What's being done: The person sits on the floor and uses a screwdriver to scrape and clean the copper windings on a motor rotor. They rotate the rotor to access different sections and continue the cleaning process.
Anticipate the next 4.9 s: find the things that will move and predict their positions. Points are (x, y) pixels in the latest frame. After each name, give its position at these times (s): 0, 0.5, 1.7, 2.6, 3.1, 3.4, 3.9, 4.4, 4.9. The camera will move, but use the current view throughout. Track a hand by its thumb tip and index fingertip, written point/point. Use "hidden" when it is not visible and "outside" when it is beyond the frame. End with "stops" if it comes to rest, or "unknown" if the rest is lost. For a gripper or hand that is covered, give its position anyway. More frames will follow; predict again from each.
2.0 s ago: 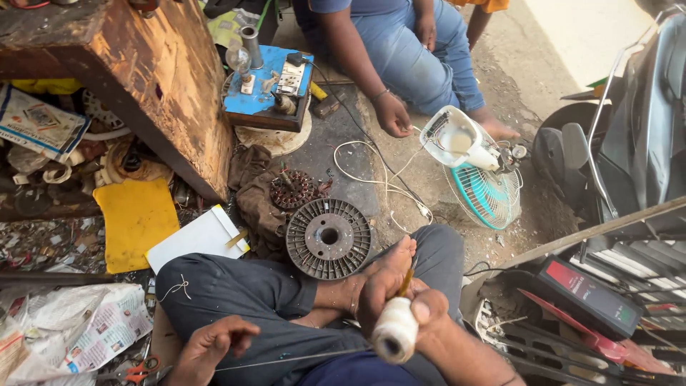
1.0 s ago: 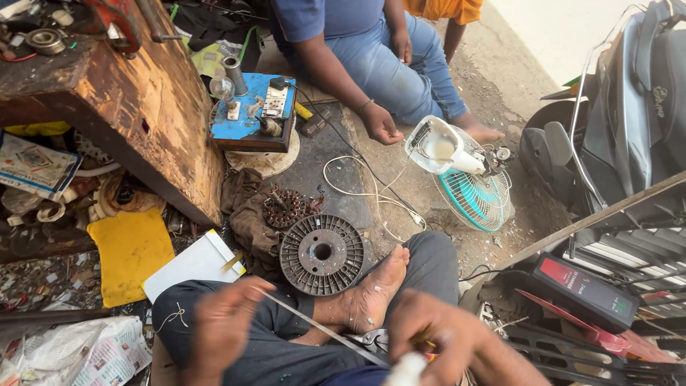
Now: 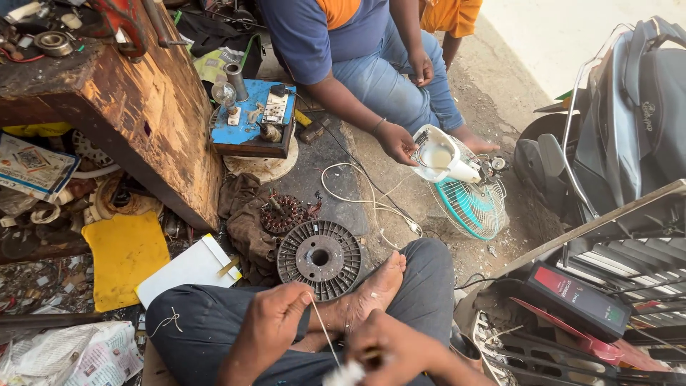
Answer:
white thread spool: (345, 375) (345, 311) hidden hidden hidden hidden hidden hidden hidden
yellow screwdriver: (386, 321) (372, 309) (386, 297) (442, 240) (429, 246) (427, 244) (421, 257) (417, 254) (424, 254)
left hand: (321, 322)/(324, 316) (328, 339)/(329, 336) (349, 344)/(340, 308) unknown
right hand: (373, 369)/(366, 355) (364, 327)/(364, 312) (364, 309)/(359, 301) (428, 254)/(436, 254) (412, 257)/(420, 262) (408, 250)/(413, 259) (407, 263)/(409, 265) (403, 262)/(412, 262) (412, 255)/(417, 255)

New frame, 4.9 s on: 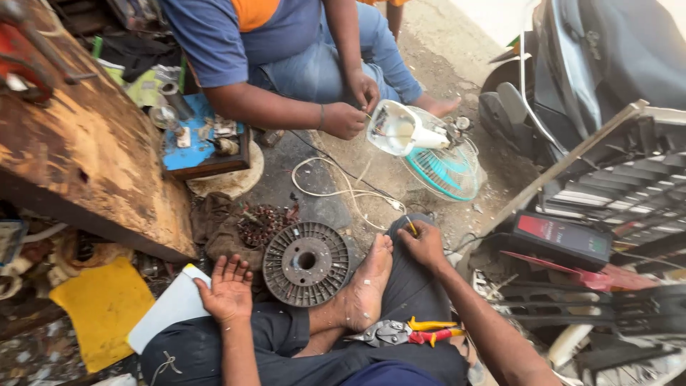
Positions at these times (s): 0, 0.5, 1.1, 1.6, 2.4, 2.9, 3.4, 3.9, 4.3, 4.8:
yellow screwdriver: (413, 227) (413, 225) (420, 229) (429, 230) (417, 220) (289, 208) (281, 209) (248, 212) stops
copper-wound motor rotor: (260, 225) (260, 225) (260, 225) (261, 223) (255, 217) (254, 206) (206, 215) (214, 204) stops
brown cloth rag: (223, 227) (223, 227) (223, 227) (223, 227) (223, 227) (203, 188) (161, 159) stops
left hand: (190, 278)/(223, 254) (227, 258)/(230, 254) (241, 264)/(232, 257) (263, 224)/(236, 220) (241, 210)/(231, 206) (233, 201)/(244, 195) (189, 215)/(212, 196) (199, 197)/(223, 178) (205, 198)/(225, 180) (208, 200)/(229, 179)
right hand: (401, 231)/(406, 230) (401, 228)/(405, 229) (407, 233)/(410, 234) (413, 232)/(416, 232) (400, 225)/(404, 225) (284, 210)/(278, 198) (273, 215)/(272, 203) (251, 219)/(249, 207) (251, 217)/(246, 204) (248, 214)/(249, 205)

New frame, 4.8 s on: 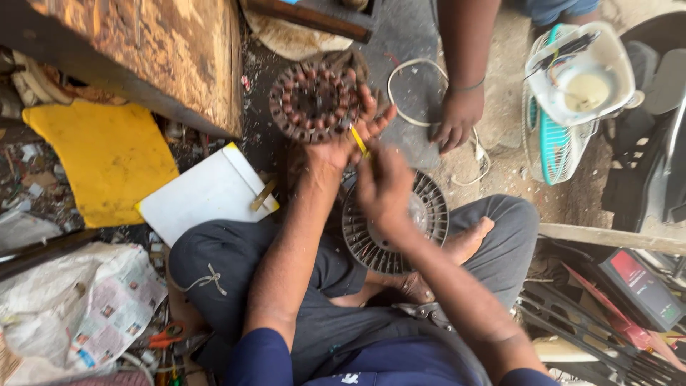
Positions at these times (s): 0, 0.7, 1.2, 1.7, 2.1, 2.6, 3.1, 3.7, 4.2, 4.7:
yellow screwdriver: (360, 143) (373, 149) (372, 150) (379, 127) (368, 145) (376, 154) (372, 143) (368, 146) (439, 122) (392, 119)
copper-wound motor rotor: (311, 102) (334, 99) (349, 121) (334, 107) (343, 110) (345, 112) (340, 104) (338, 114) (301, 98) (298, 108)
brown cloth rag: (345, 73) (345, 73) (345, 73) (345, 73) (345, 73) (345, 73) (345, 73) (345, 73) (345, 73) (371, 99)
left hand: (299, 88)/(349, 77) (311, 93)/(332, 72) (363, 115)/(359, 84) (311, 96)/(342, 86) (323, 99)/(352, 88) (328, 95)/(350, 79) (330, 95)/(344, 76) (318, 80)/(354, 70) (276, 76)/(304, 65) (274, 85)/(295, 78)
right hand: (362, 151)/(369, 139) (372, 162)/(378, 148) (378, 164)/(377, 154) (362, 154)/(367, 126) (357, 163)/(362, 146) (362, 153)/(368, 150) (355, 157)/(355, 158) (354, 157)/(349, 165) (420, 118)/(412, 136) (382, 122)/(395, 95)

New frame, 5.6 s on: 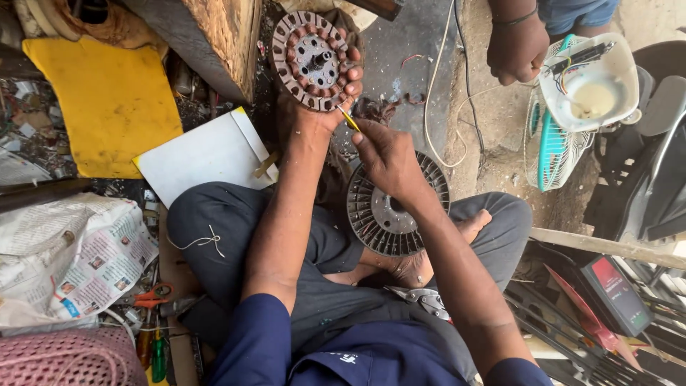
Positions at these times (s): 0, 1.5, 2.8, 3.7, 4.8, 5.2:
yellow screwdriver: (352, 122) (390, 102) (361, 123) (354, 135) (399, 94) (369, 124)
copper-wound motor rotor: (314, 61) (328, 70) (345, 84) (335, 88) (317, 67) (321, 69)
left hand: (303, 49)/(338, 36) (314, 59)/(343, 48) (339, 59)/(371, 59) (326, 55)/(364, 43) (311, 53)/(349, 53) (322, 55)/(357, 49)
right hand: (356, 135)/(355, 121) (372, 127)/(382, 97) (358, 141)/(364, 130) (347, 141)/(354, 143) (402, 115)/(397, 84) (375, 134)/(371, 119)

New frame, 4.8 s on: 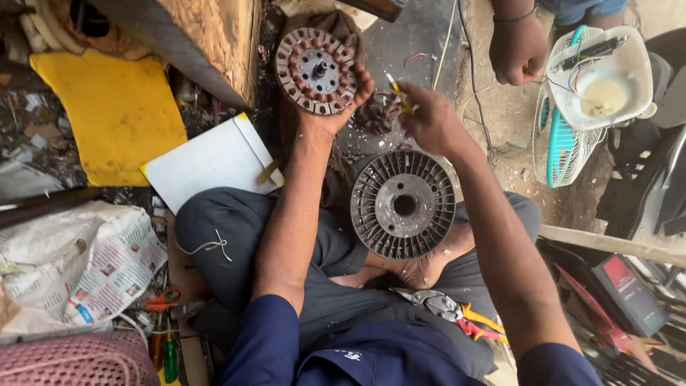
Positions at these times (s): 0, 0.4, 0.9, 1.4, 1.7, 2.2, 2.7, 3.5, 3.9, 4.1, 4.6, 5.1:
yellow screwdriver: (401, 95) (369, 129) (371, 119) (381, 113) (382, 121) (396, 123) (397, 126) (403, 135) (404, 137) (433, 133) (533, 120) outside
copper-wound motor rotor: (316, 71) (320, 73) (327, 73) (333, 79) (336, 83) (353, 86) (358, 85) (355, 92) (370, 93) (365, 92) (311, 67) (320, 71)
left hand: (310, 56)/(348, 55) (321, 58)/(356, 51) (325, 61)/(357, 51) (331, 65)/(365, 49) (329, 75)/(361, 55) (345, 71)/(380, 60) (340, 61)/(388, 72) (354, 76)/(388, 72) (359, 69)/(394, 81) (353, 69)/(385, 77) (284, 60)/(337, 57) (299, 57)/(347, 62)
right hand: (404, 117)/(399, 85) (376, 139)/(372, 124) (379, 133)/(381, 122) (392, 131)/(395, 116) (385, 132)/(387, 123) (402, 135)/(406, 132) (401, 137)/(402, 132) (404, 147)/(404, 130) (408, 145)/(411, 153) (400, 140)/(414, 154) (525, 134)/(525, 123) outside

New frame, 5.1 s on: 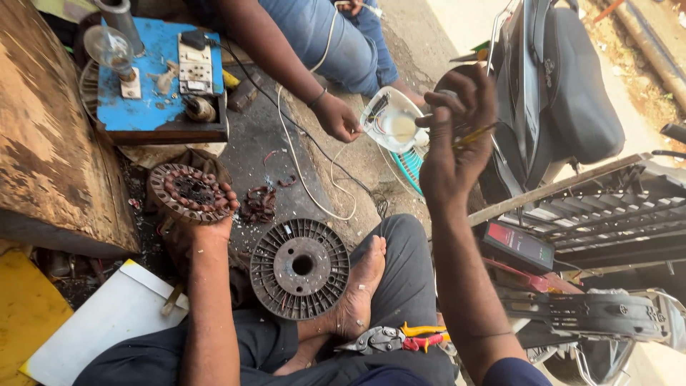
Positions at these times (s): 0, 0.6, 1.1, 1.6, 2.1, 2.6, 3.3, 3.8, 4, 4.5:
yellow screwdriver: (472, 136) (519, 129) (540, 145) (568, 337) (564, 251) (560, 254) (622, 237) (608, 234) (601, 232) (498, 236)
copper-wound motor rotor: (190, 193) (195, 188) (199, 185) (199, 186) (195, 185) (191, 187) (197, 187) (199, 188) (203, 185) (205, 186)
left hand: (166, 191)/(209, 178) (172, 184)/(209, 171) (172, 182)/(210, 169) (174, 183)/(209, 170) (172, 183)/(207, 171) (169, 186)/(207, 173) (175, 186)/(210, 174) (177, 187)/(210, 175) (179, 184)/(212, 174) (184, 180)/(214, 172)
right hand: (443, 105)/(486, 66) (499, 72)/(580, 38) (567, 97)/outside (499, 295)/(471, 250) (572, 208)/(678, 243) (569, 215)/(666, 255) (637, 179)/outside unknown

